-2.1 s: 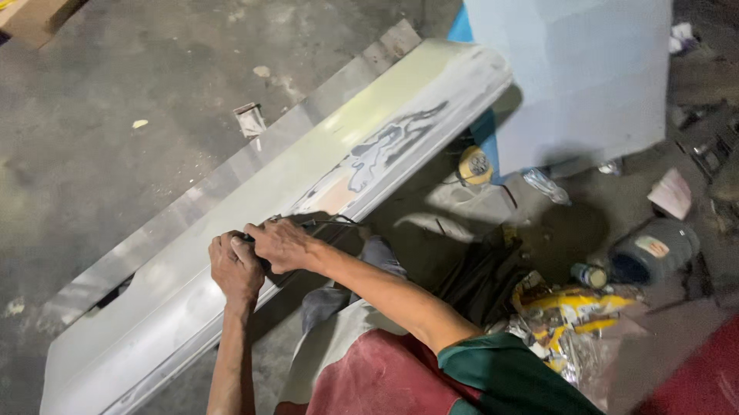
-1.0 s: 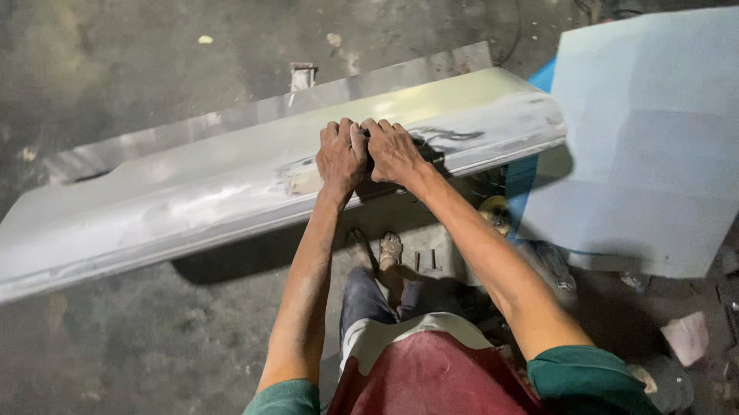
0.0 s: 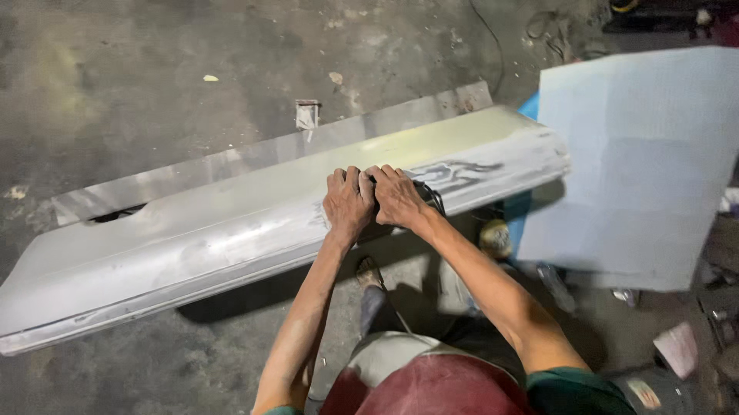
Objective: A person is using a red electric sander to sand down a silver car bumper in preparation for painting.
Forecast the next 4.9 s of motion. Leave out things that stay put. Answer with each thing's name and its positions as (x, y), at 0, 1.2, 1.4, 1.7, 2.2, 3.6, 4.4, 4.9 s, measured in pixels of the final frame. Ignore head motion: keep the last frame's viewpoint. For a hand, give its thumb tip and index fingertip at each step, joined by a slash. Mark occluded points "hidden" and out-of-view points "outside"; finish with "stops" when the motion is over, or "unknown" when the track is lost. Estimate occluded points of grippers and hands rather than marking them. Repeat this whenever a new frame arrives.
red and black electric sander: (374, 201) (293, 230) (326, 218) (357, 211) (352, 213) (245, 240) (220, 243) (229, 238)
left hand: (365, 177)/(358, 188) (281, 206)/(279, 213) (315, 197)/(311, 205) (347, 191)/(342, 200) (341, 192)/(337, 203) (234, 222)/(234, 229) (204, 230)/(209, 232) (213, 226)/(218, 226)
right hand: (387, 208)/(373, 188) (307, 241)/(295, 213) (335, 232)/(320, 200) (367, 223)/(347, 191) (358, 230)/(342, 190) (262, 250)/(239, 220) (231, 265)/(215, 232) (247, 256)/(238, 231)

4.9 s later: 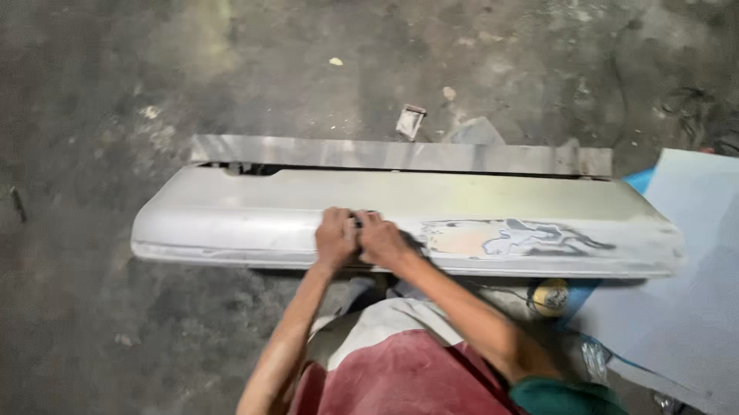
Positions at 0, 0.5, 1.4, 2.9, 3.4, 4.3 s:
red and black electric sander: (357, 232) (356, 233) (251, 231) (385, 225) (286, 222) (316, 223)
left hand: (350, 219)/(352, 218) (351, 222)/(348, 220) (240, 221)/(245, 219) (387, 204)/(379, 207) (281, 204)/(279, 204) (315, 195)/(311, 205)
right hand: (364, 251)/(364, 227) (357, 252)/(351, 213) (257, 254)/(251, 214) (372, 238)/(383, 208) (273, 243)/(287, 198) (320, 242)/(319, 198)

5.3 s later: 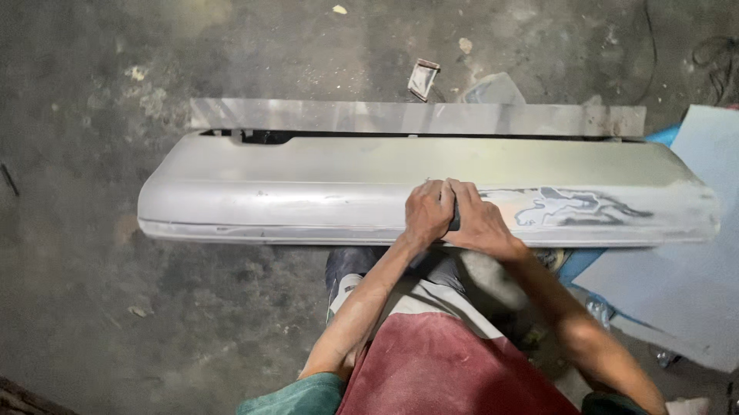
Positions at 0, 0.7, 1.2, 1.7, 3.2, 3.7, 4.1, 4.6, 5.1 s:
red and black electric sander: (454, 213) (317, 210) (235, 210) (231, 209) (451, 212) (351, 193) (266, 194) (303, 185) (394, 185)
left hand: (448, 184)/(446, 195) (301, 187)/(308, 200) (210, 190)/(219, 204) (202, 187)/(212, 200) (453, 181)/(446, 192) (352, 157)/(349, 172) (264, 162)/(268, 177) (302, 152)/(303, 172) (400, 152)/(396, 167)
right hand: (442, 229)/(444, 180) (321, 230)/(301, 184) (247, 230)/(224, 182) (240, 226)/(217, 178) (436, 220)/(452, 176) (348, 209)/(357, 171) (270, 211)/(272, 173) (308, 202)/(311, 168) (392, 204)/(399, 166)

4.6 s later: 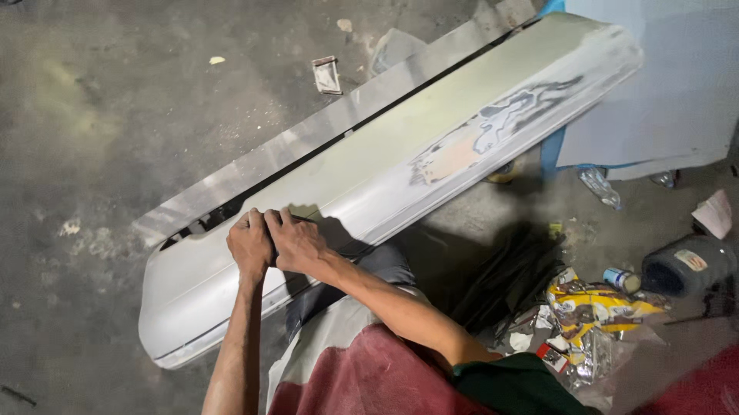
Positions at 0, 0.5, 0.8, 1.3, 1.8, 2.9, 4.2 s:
red and black electric sander: (274, 237) (351, 187) (388, 166) (342, 188) (249, 238) (299, 202) (298, 195)
left hand: (254, 210)/(267, 226) (337, 156)/(342, 170) (371, 142)/(368, 137) (321, 157)/(329, 162) (221, 214)/(237, 217) (278, 170)/(289, 183) (278, 175)/(281, 185)
right hand: (288, 250)/(271, 219) (360, 204)/(345, 168) (395, 179)/(380, 146) (355, 206)/(334, 171) (257, 255)/(239, 221) (304, 211)/(296, 184) (303, 208)/(290, 181)

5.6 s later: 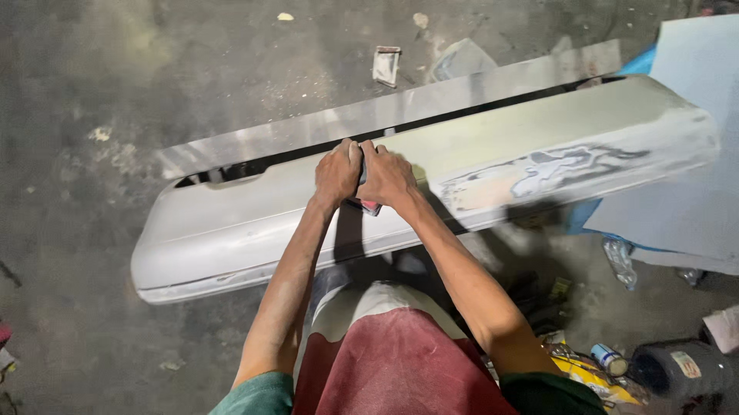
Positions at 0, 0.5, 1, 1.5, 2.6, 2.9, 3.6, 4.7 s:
red and black electric sander: (364, 176) (468, 155) (470, 161) (368, 217) (491, 203) (465, 211) (356, 244) (447, 211)
left hand: (357, 143)/(354, 157) (471, 123)/(460, 134) (480, 128)/(468, 139) (363, 195)/(362, 192) (508, 212)/(465, 174) (480, 223)/(447, 190) (346, 237)/(336, 225) (424, 197)/(427, 197)
right hand: (368, 186)/(366, 156) (465, 167)/(469, 134) (460, 175)/(469, 138) (377, 231)/(364, 186) (501, 216)/(470, 184) (479, 223)/(448, 194) (367, 245)/(334, 225) (452, 222)/(425, 192)

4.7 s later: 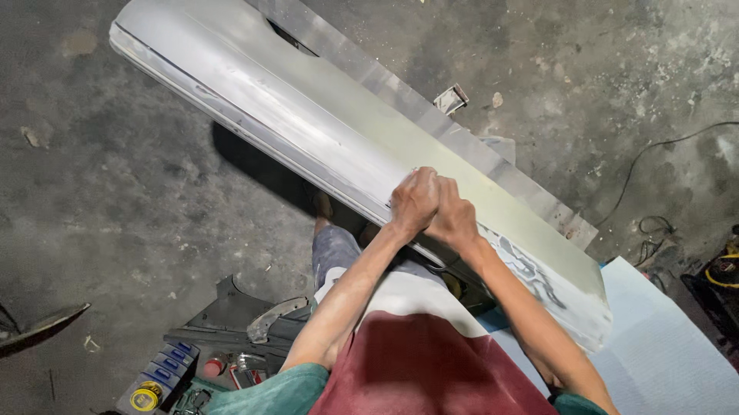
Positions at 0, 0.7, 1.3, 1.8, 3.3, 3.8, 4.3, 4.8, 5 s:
red and black electric sander: (433, 205) (359, 161) (370, 163) (438, 195) (370, 166) (423, 203) (471, 236) (424, 209) (397, 189)
left hand: (433, 177)/(433, 180) (347, 122)/(350, 134) (368, 127)/(368, 134) (452, 163)/(442, 169) (402, 146)/(381, 152) (453, 187)/(432, 191) (499, 221)/(478, 223) (453, 192)/(436, 195) (423, 172)/(407, 176)
right hand: (425, 220)/(431, 179) (358, 171)/(352, 129) (365, 173)/(370, 131) (425, 205)/(446, 169) (351, 173)/(388, 159) (403, 203)/(437, 198) (447, 227)/(483, 230) (405, 194)/(436, 205) (374, 170)/(406, 184)

